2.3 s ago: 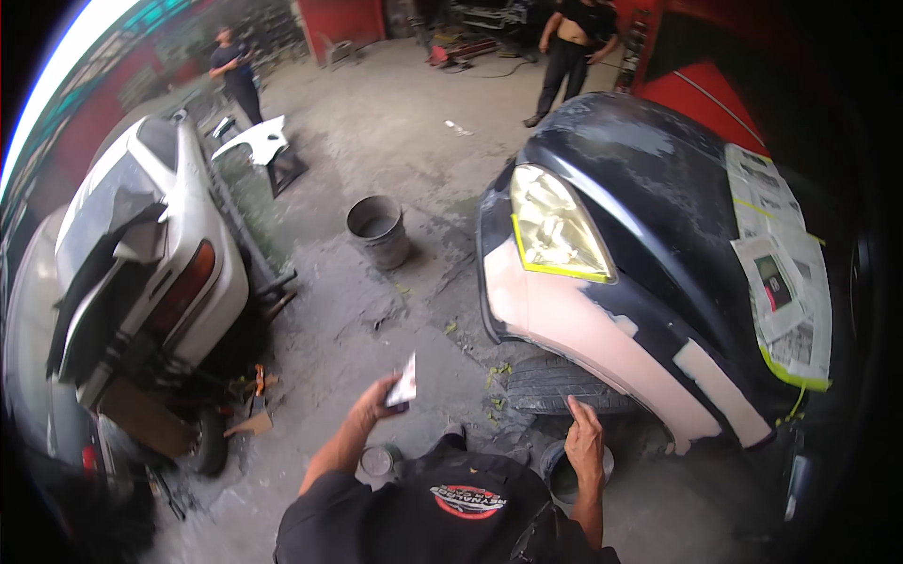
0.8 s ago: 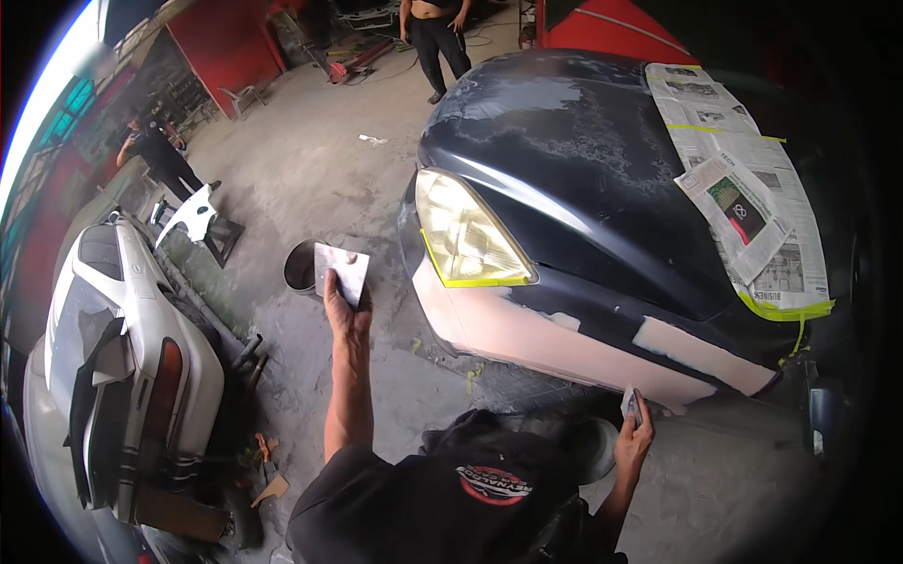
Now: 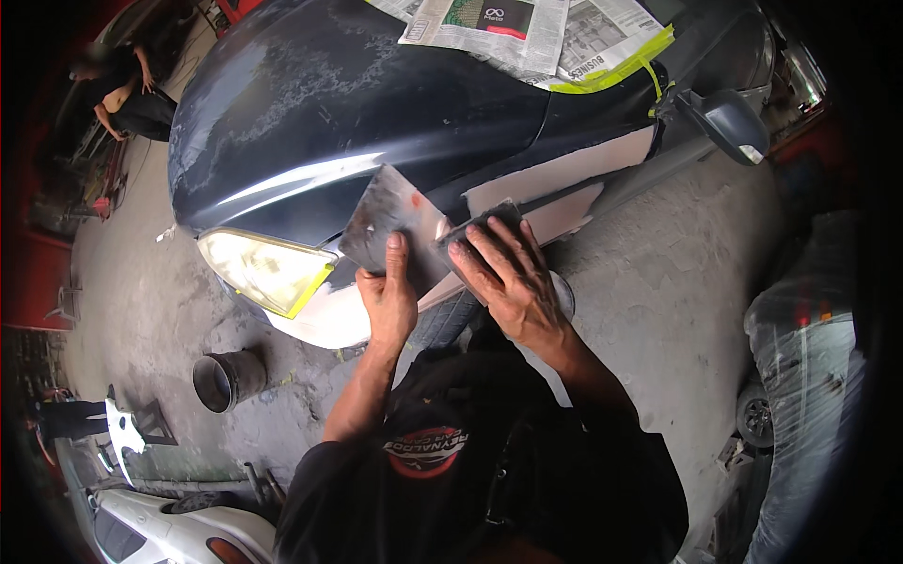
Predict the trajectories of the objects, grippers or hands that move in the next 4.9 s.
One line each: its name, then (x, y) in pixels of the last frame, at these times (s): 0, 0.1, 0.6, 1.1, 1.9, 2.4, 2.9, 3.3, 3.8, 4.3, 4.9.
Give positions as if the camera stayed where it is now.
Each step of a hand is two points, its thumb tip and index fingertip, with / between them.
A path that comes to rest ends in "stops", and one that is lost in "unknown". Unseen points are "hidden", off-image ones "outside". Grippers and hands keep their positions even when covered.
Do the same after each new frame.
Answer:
shiny square metal putty plate: (392, 230) (400, 233) (286, 266) (322, 188) (350, 148) (384, 134) (392, 136) stops
dark gray filler spreader: (480, 237) (476, 247) (536, 297) (520, 336) (542, 335) (531, 329) (542, 216) (505, 186) (510, 189) (503, 186) (502, 178)
left hand: (396, 237)/(406, 234) (404, 237)/(418, 242) (266, 268)/(279, 257) (302, 179)/(318, 164) (335, 145)/(347, 135) (369, 127)/(385, 120) (376, 131)/(395, 123) (381, 133)/(399, 128) (383, 134)/(403, 131) unknown
right hand: (484, 280)/(460, 251) (484, 288)/(457, 262) (550, 310)/(535, 293) (527, 348)/(519, 331) (550, 348)/(544, 335) (540, 344)/(533, 326) (575, 236)/(551, 209) (513, 197)/(493, 181) (527, 210)/(496, 187) (514, 200)/(490, 184) (517, 188)/(489, 172)

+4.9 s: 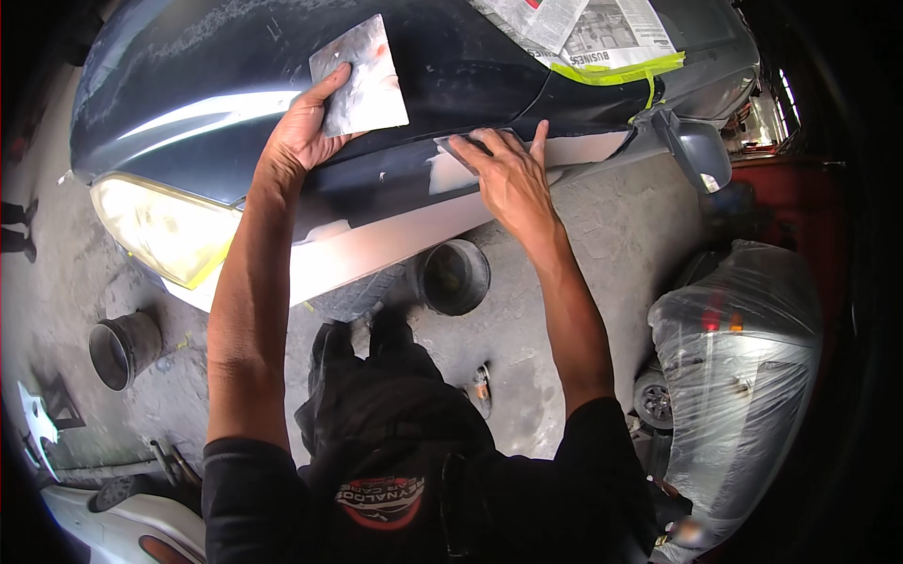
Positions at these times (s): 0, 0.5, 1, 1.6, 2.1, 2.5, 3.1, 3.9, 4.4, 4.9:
shiny square metal putty plate: (358, 78) (357, 79) (356, 80) (357, 79) (357, 79) (358, 79) (355, 80) (382, 74) (352, 97) (326, 78)
dark gray filler spreader: (474, 151) (479, 153) (471, 159) (476, 151) (502, 163) (501, 150) (507, 168) (509, 194) (407, 285) (420, 289)
right hand: (489, 166)/(460, 142) (495, 170)/(465, 143) (485, 178)/(453, 152) (487, 167)/(457, 143) (509, 179)/(482, 148) (515, 167)/(486, 136) (510, 186)/(492, 156) (529, 227)/(511, 197) (420, 286)/(413, 253) (425, 291)/(408, 257)

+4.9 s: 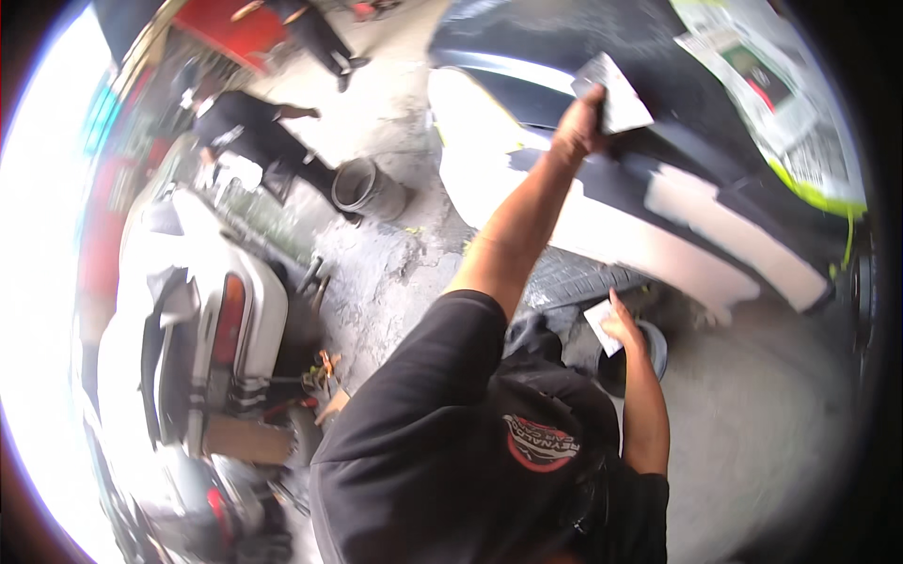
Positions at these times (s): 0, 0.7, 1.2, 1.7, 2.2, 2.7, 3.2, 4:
dark gray filler spreader: (602, 324) (607, 329) (612, 329) (677, 305) (696, 295) (758, 259) (734, 208) (728, 224)
right hand: (604, 327)/(613, 295) (606, 326)/(619, 294) (613, 325)/(616, 303) (681, 314)/(680, 300) (698, 302)/(697, 284) (758, 272)/(758, 249) (745, 230)/(739, 199) (723, 234)/(724, 207)

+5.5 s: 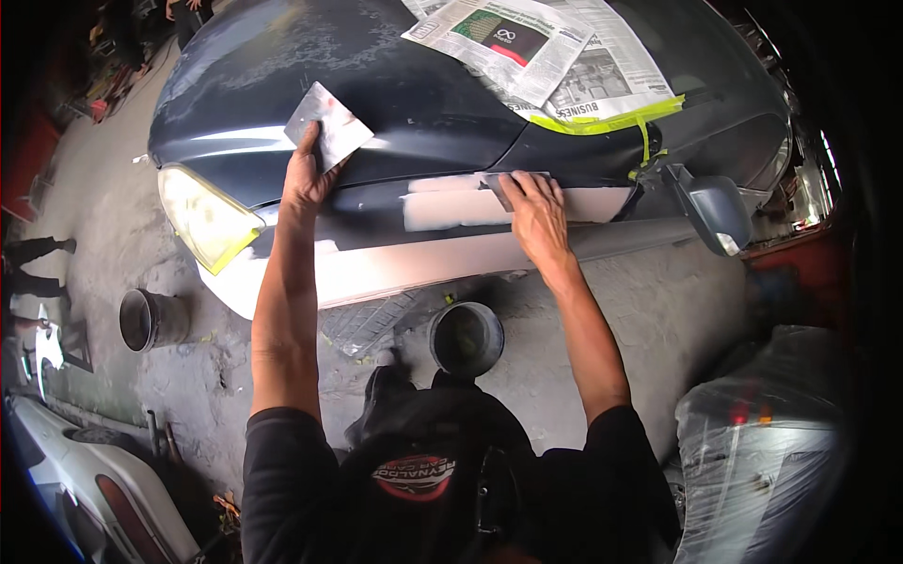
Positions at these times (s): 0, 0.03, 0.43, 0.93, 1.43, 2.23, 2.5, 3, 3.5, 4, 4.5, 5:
shiny square metal putty plate: (329, 125) (331, 125) (329, 128) (328, 131) (329, 129) (327, 131) (329, 131) (320, 127) (337, 125) (338, 125) (336, 123) (352, 128)
dark gray filler spreader: (515, 189) (515, 190) (511, 192) (494, 200) (515, 188) (503, 218) (513, 191) (508, 199) (504, 207) (512, 183) (467, 246) (490, 217)
left hand: (310, 125)/(327, 119) (314, 124)/(331, 118) (314, 126)/(328, 122) (314, 128)/(327, 121) (314, 125)/(330, 120) (312, 127)/(327, 121) (314, 127)/(329, 121) (312, 133)/(322, 124) (325, 122)/(347, 117) (325, 121)/(347, 115) (315, 123)/(337, 118) (319, 120)/(339, 115)
right hand: (521, 202)/(507, 179) (522, 202)/(508, 179) (511, 206)/(501, 179) (493, 216)/(482, 185) (517, 201)/(505, 174) (499, 233)/(489, 204) (513, 205)/(502, 180) (507, 218)/(495, 188) (514, 218)/(501, 193) (523, 199)/(511, 170) (488, 262)/(461, 240) (446, 313)/(433, 302)

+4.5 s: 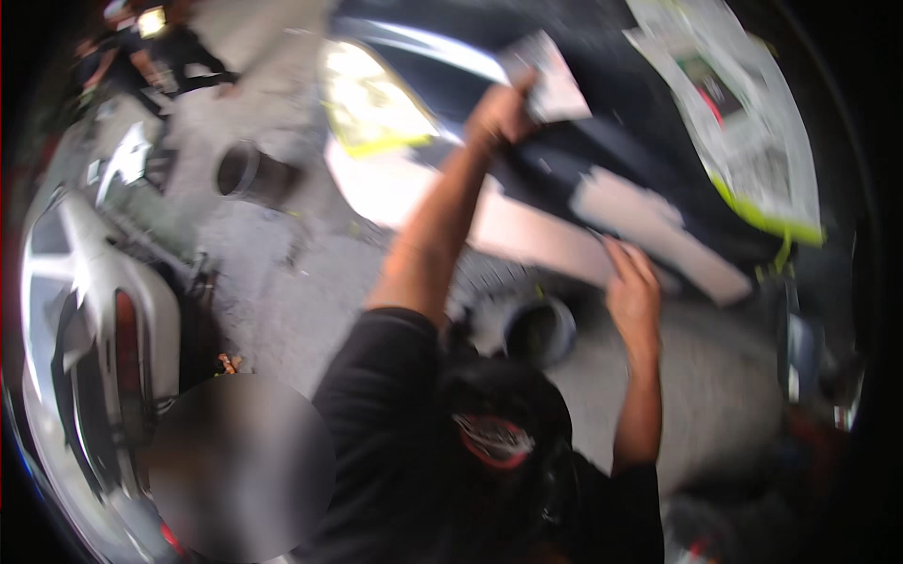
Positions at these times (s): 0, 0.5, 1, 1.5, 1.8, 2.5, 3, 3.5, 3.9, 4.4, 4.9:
dark gray filler spreader: (615, 252) (643, 239) (667, 227) (664, 231) (664, 229) (665, 238) (644, 244) (653, 247) (652, 234) (647, 245) (652, 236)
right hand: (624, 277)/(614, 245) (554, 300)/(547, 285) (663, 238)/(668, 211) (658, 241)/(662, 213) (659, 239)/(661, 212) (659, 248)/(661, 218) (640, 253)/(644, 224) (649, 257)/(653, 225) (648, 247)/(650, 215) (642, 253)/(647, 224) (649, 248)/(651, 217)

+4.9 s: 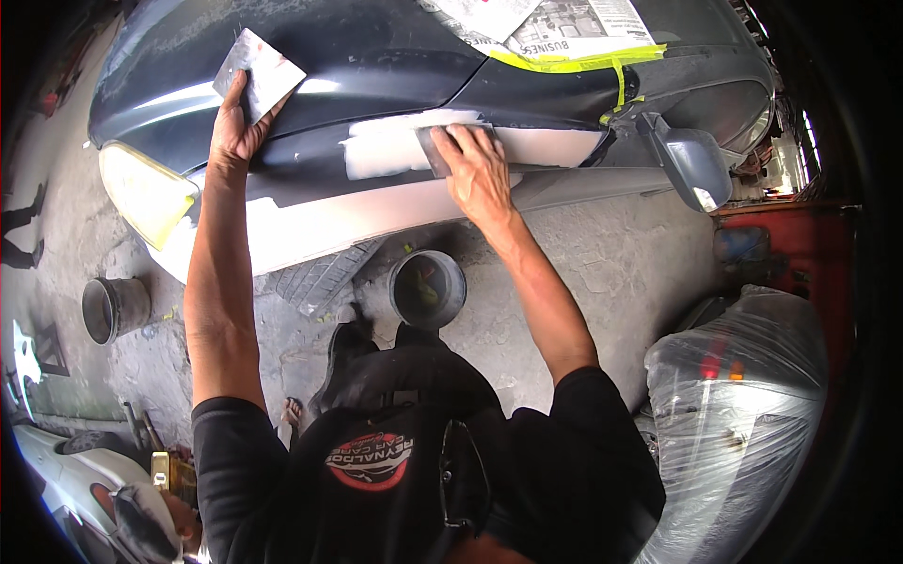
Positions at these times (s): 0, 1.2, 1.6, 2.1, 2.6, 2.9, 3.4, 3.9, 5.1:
shiny square metal putty plate: hidden (258, 74) (384, 130) (402, 124) (279, 42) (273, 54) stops
dark gray filler spreader: (454, 148) (452, 162) (448, 147) (468, 179) (499, 126) (501, 137) (504, 134) (498, 144) (505, 149)
right hand: (458, 161)/(442, 131) (468, 180)/(455, 152) (476, 190)/(457, 141) (472, 201)/(454, 169) (512, 142)/(495, 119) (505, 151)/(492, 124) (512, 148)/(497, 122) (502, 165)/(483, 132) (505, 167)/(490, 135)

